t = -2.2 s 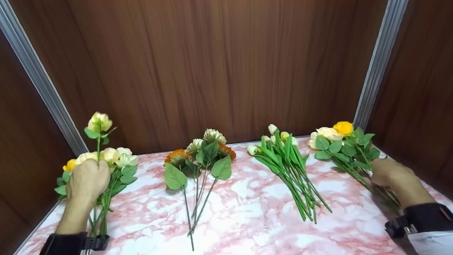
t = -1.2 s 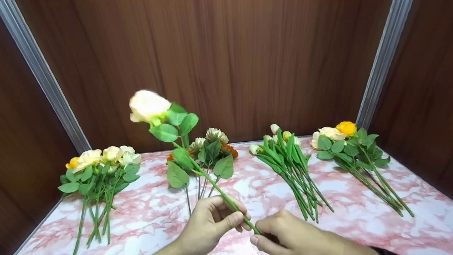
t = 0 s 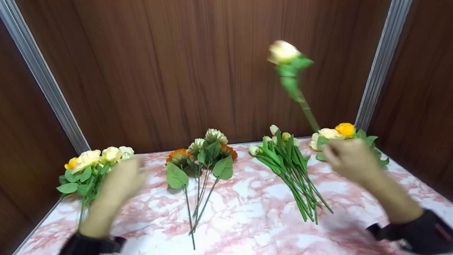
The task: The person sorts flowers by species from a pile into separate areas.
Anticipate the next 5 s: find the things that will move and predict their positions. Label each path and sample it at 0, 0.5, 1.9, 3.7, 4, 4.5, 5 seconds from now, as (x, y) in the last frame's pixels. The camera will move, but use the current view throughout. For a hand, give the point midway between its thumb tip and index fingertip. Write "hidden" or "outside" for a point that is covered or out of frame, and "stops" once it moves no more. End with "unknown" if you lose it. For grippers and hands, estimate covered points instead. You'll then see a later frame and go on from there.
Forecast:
cream rose: (294, 85) (345, 137) (346, 138) hidden hidden hidden hidden
cream rose: (108, 163) (108, 163) (222, 160) (346, 137) stops
white rose: hidden hidden (107, 178) (107, 178) (112, 174) (111, 158) (183, 144)
left hand: (156, 167) (106, 195) (253, 219) (113, 206) (108, 200) (114, 186) (207, 189)
right hand: (332, 153) (374, 179) outside (368, 168) (371, 176) (357, 167) (277, 210)

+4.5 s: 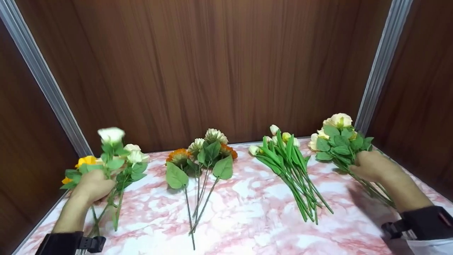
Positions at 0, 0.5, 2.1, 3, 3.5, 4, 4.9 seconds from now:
white rose: (110, 159) (182, 146) (335, 140) (333, 142) stops
pinkish white rose: (129, 165) (129, 165) (129, 165) (129, 168) (136, 129) (194, 155) (293, 90)
left hand: (115, 186) (206, 190) unknown
right hand: (357, 168) (276, 211) (371, 173) (365, 174) (331, 165) outside (319, 167)

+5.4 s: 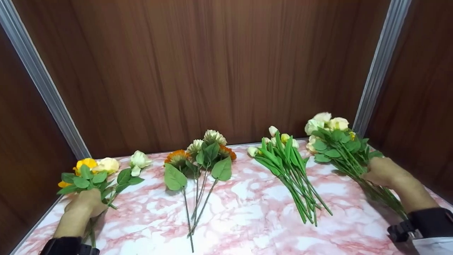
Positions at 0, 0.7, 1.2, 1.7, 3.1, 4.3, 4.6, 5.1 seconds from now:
white rose with bud: (127, 178) (103, 156) (108, 124) (202, 167) (340, 137) (336, 135) stops
peach rose: (101, 179) (101, 179) (101, 179) (101, 179) (103, 178) (203, 167) (193, 165) (262, 99)
left hand: (107, 204) (114, 190) (157, 162) (248, 230) (104, 201) (247, 232) (246, 228) (178, 177)
right hand: (369, 175) (368, 171) (333, 157) outside (367, 172) outside outside (290, 181)

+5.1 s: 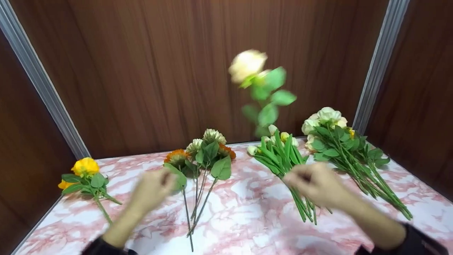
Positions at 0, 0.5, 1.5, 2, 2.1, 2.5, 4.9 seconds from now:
peach rose: (264, 99) (302, 116) (353, 140) stops
yellow-orange rose: (91, 183) (91, 183) (85, 160) (116, 130) (146, 137) (189, 169) (354, 130)
short yellow-orange rose: (73, 187) (73, 187) (73, 187) (73, 187) (73, 187) (73, 187) (101, 182)
left hand: (179, 177) (107, 209) (108, 188) (147, 166) (187, 178) (245, 230) (110, 211)

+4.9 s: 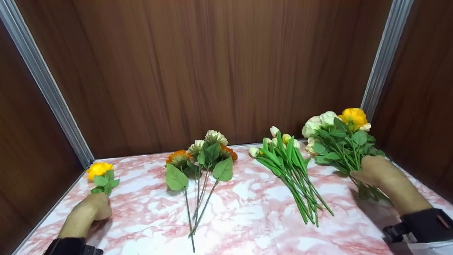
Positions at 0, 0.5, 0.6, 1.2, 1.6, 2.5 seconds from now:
short yellow-orange rose: (103, 182) (100, 140) (109, 128) (211, 168) (215, 171) hidden
left hand: (112, 212) (134, 161) (158, 159) (257, 237) (258, 237) unknown
right hand: (361, 173) (310, 171) (291, 184) (263, 250) (264, 250) unknown

